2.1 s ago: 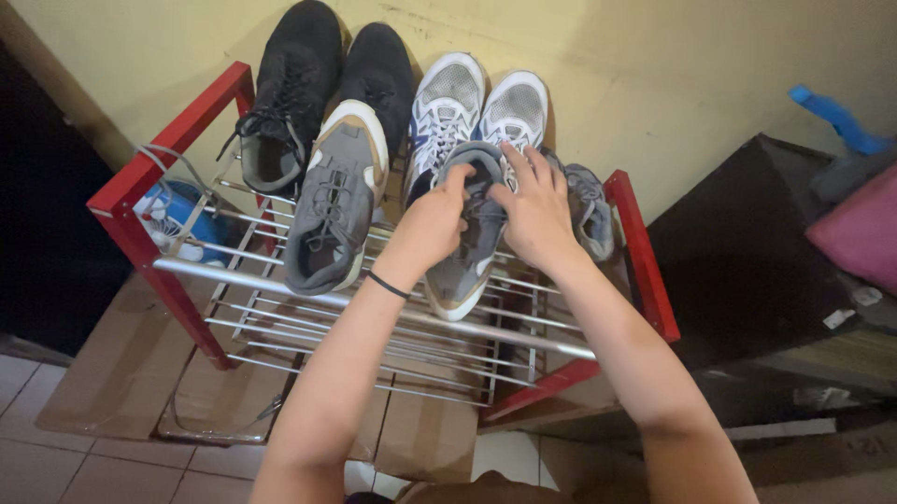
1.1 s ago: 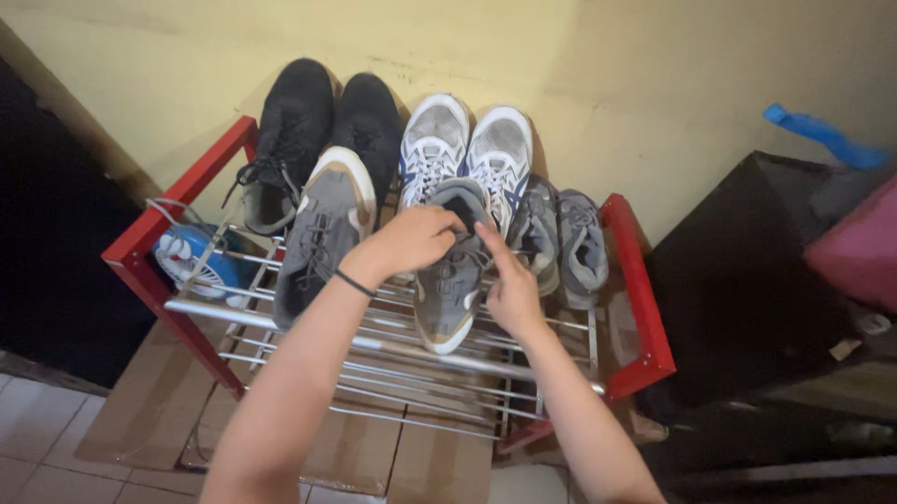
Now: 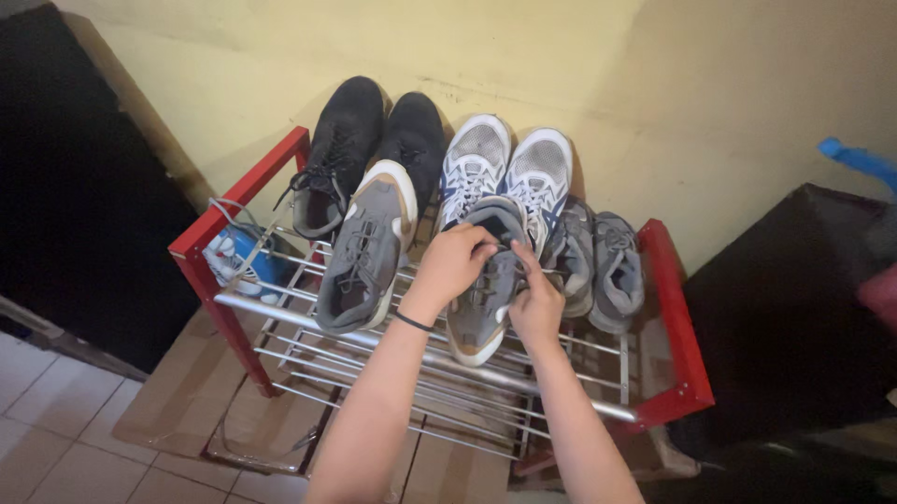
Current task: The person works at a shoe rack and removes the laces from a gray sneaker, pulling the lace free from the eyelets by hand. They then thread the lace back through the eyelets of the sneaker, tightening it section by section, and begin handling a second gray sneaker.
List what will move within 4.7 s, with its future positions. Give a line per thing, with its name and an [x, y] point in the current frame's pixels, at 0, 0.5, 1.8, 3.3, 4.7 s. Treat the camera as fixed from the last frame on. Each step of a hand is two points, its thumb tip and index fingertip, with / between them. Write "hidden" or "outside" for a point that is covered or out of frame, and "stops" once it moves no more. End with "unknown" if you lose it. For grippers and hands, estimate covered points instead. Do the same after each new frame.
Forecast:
gray sneaker with white and tan toe: [485, 284] [475, 281] [197, 211] [249, 222] [254, 220]
gray sneaker with white and tan toe: [367, 248] [367, 248] [367, 248] [354, 238] [336, 235]
left hand: [492, 250]/[490, 242] [477, 239]/[483, 240] [126, 357]/[146, 233] [227, 244]/[240, 190] [253, 243]/[237, 173]
right hand: [530, 289]/[517, 242] [447, 350]/[523, 276] [293, 174]/[257, 145] [352, 227]/[380, 164] [335, 279]/[357, 198]

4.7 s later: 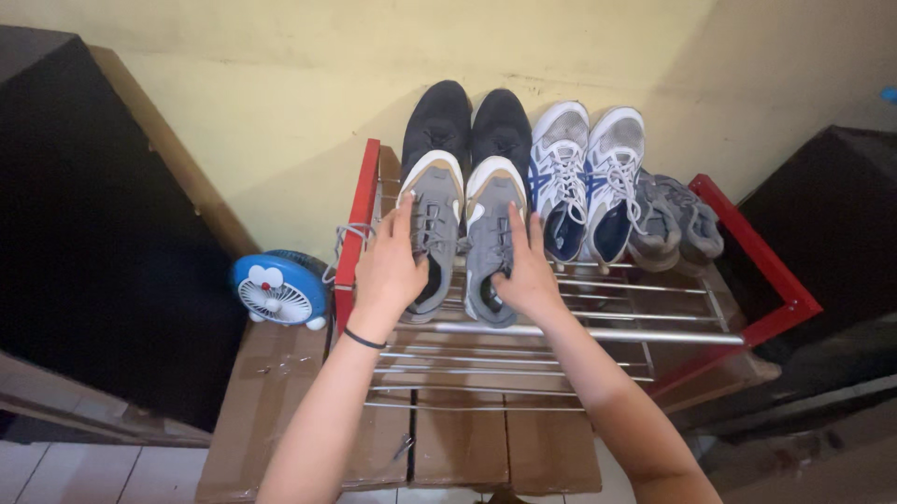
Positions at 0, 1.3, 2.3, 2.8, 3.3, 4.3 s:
small gray sneaker: [653, 224] [653, 224] [653, 224] [653, 224] [653, 224] [698, 228]
left hand: [424, 259]/[405, 193] [400, 204]/[450, 190] [372, 238]/[367, 235] [553, 196]/[551, 190] [705, 265]/[705, 264] [700, 221]/[683, 221]
right hand: [496, 279]/[516, 200] [422, 245]/[433, 187] [459, 250]/[474, 212] [571, 261]/[576, 226] [714, 268]/[715, 266] [760, 271]/[778, 273]

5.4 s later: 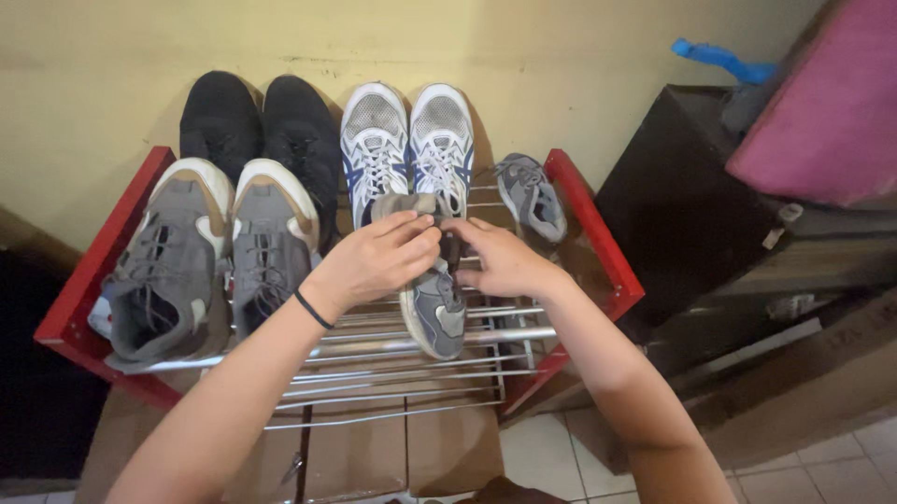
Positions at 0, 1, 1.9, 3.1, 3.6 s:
small gray sneaker: [430, 277] [424, 251] stops
left hand: [413, 264]/[426, 251] [413, 250]/[412, 243] [409, 269]/[413, 255] [388, 284]/[414, 257] [388, 284]/[411, 258]
right hand: [457, 281]/[439, 228] [426, 274]/[437, 246] [425, 279]/[440, 254] [425, 285]/[441, 257] [437, 292]/[443, 264]

